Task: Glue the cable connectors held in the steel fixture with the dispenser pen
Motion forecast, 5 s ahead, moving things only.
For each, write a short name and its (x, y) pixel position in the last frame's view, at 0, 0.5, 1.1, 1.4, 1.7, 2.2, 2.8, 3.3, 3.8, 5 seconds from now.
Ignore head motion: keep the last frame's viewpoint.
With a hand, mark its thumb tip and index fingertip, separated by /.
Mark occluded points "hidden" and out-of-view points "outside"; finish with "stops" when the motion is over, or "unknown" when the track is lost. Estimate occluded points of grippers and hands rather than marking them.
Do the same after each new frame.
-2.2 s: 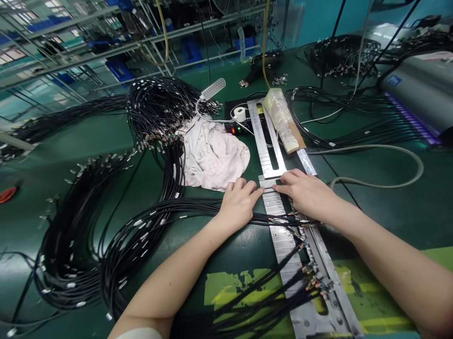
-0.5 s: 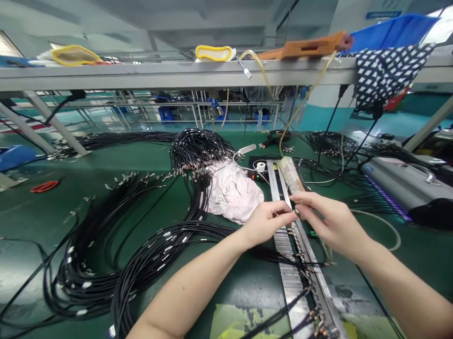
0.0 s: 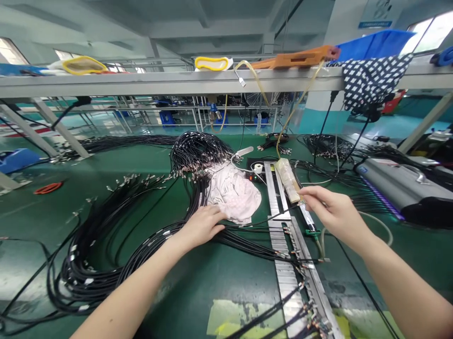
black cable with metal connector: (280, 214) (278, 231) stops
left hand: (226, 224)/(228, 222) (270, 227)/(269, 231) (264, 231)/(266, 235) (267, 231)/(268, 235) (263, 235)/(270, 236) (264, 239)/(268, 237) (271, 235)/(273, 236) (273, 240)/(272, 246) (274, 239)/(276, 244) (263, 242)/(274, 239)
right hand: (306, 197)/(298, 196) (296, 228)/(290, 230) (296, 229)/(288, 231) (298, 232)/(287, 234) (298, 236)/(284, 236) (297, 235)/(284, 237) (297, 230)/(286, 230) (299, 230)/(288, 230) (298, 233)/(289, 235) (299, 243)/(286, 243)

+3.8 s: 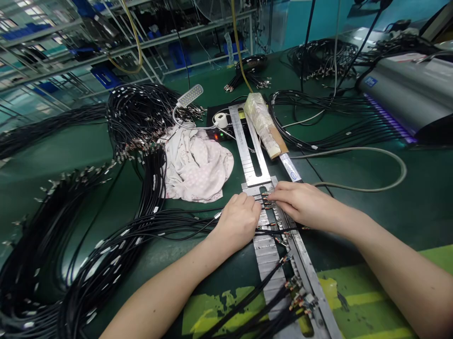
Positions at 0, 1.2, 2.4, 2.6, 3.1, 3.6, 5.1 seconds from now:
left hand: (250, 211)/(254, 215) (237, 219)/(252, 211) (236, 214)/(235, 220) (236, 214)/(236, 219) (240, 216)/(237, 225) (240, 219)/(237, 230) (240, 224)/(246, 222)
right hand: (278, 199)/(269, 202) (282, 210)/(266, 211) (300, 222)/(291, 234) (297, 220)/(287, 227) (297, 217)/(286, 224) (295, 211)/(268, 209) (282, 214)/(263, 215)

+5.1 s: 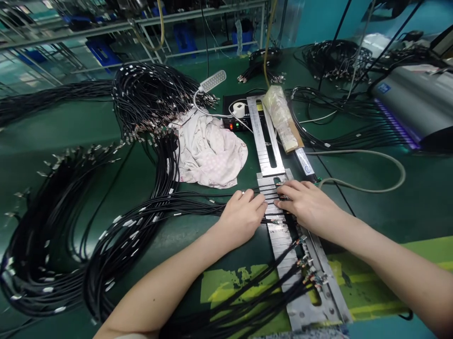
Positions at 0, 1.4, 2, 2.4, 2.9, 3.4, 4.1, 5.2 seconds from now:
left hand: (257, 209)/(261, 208) (262, 208)/(265, 212) (260, 212)/(266, 210) (267, 219)/(268, 217) (269, 210)/(270, 213) (266, 211)/(264, 219) (264, 217)/(268, 216) (258, 220)/(254, 224)
right hand: (296, 203)/(277, 203) (313, 207)/(292, 208) (296, 210)/(282, 208) (304, 204)/(282, 206) (313, 201)/(291, 197) (316, 205)/(297, 207) (298, 215)/(281, 211) (317, 225)/(298, 218)

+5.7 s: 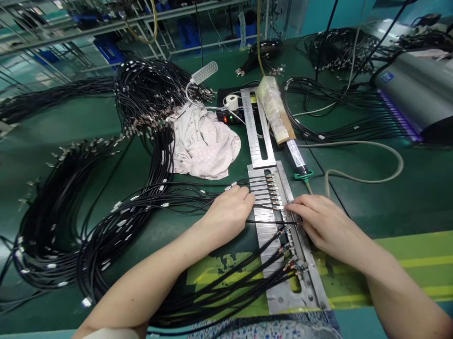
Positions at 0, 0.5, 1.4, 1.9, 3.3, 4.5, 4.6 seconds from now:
left hand: (242, 202)/(247, 209) (246, 207)/(252, 211) (251, 221)/(255, 219) (234, 216)/(237, 222) (231, 212)/(239, 220) (248, 232)/(254, 223) (252, 245)/(250, 238)
right hand: (304, 215)/(287, 210) (304, 211)/(281, 205) (289, 213)/(269, 211) (308, 206)/(285, 198) (301, 215)/(281, 214) (291, 214)/(269, 218) (292, 215)/(269, 216)

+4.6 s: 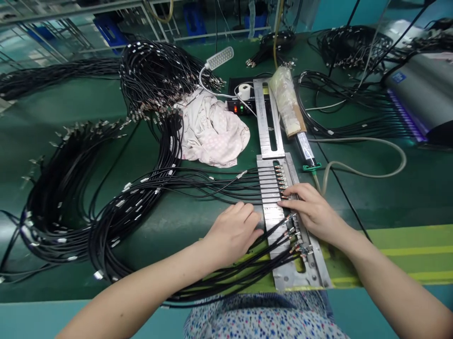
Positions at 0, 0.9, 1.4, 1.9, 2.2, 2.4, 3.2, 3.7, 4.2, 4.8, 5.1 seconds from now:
left hand: (260, 229)/(257, 222) (250, 207)/(247, 212) (251, 201)/(245, 213) (249, 204)/(244, 214) (248, 206)/(244, 214) (248, 206)/(244, 215) (251, 203)/(245, 213) (252, 204)/(247, 212) (251, 208)/(261, 205) (257, 221)/(264, 212) (256, 236)/(254, 241)
right hand: (300, 202)/(277, 202) (305, 198)/(285, 191) (306, 201)/(285, 194) (308, 204)/(286, 199) (307, 206)/(285, 203) (307, 208)/(284, 206) (308, 207)/(284, 204) (309, 207)/(285, 207) (307, 209)/(281, 208) (299, 207)/(282, 210) (306, 203)/(285, 199)

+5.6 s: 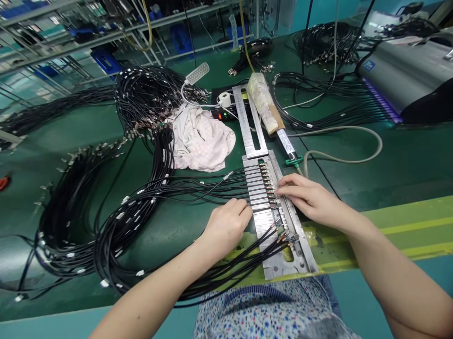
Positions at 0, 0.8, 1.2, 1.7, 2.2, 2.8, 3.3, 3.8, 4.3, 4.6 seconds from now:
black cable with metal connector: hidden hidden hidden (264, 236) (260, 215) (262, 214) (261, 210) stops
left hand: (240, 213)/(244, 218) (246, 211)/(246, 215) (246, 219)/(253, 208) (256, 238)/(249, 237) (245, 224)/(245, 230) (247, 221)/(248, 228) (246, 219)/(243, 227) (247, 215)/(245, 224) (246, 217)/(247, 220) (244, 222)/(256, 215)
right hand: (292, 194)/(274, 195) (291, 209)/(269, 210) (294, 208)/(270, 206) (296, 209)/(270, 208) (301, 204)/(281, 202) (297, 208)/(277, 207) (302, 214)/(292, 227) (299, 209)/(276, 206) (295, 210)/(271, 208) (292, 211)/(268, 212)

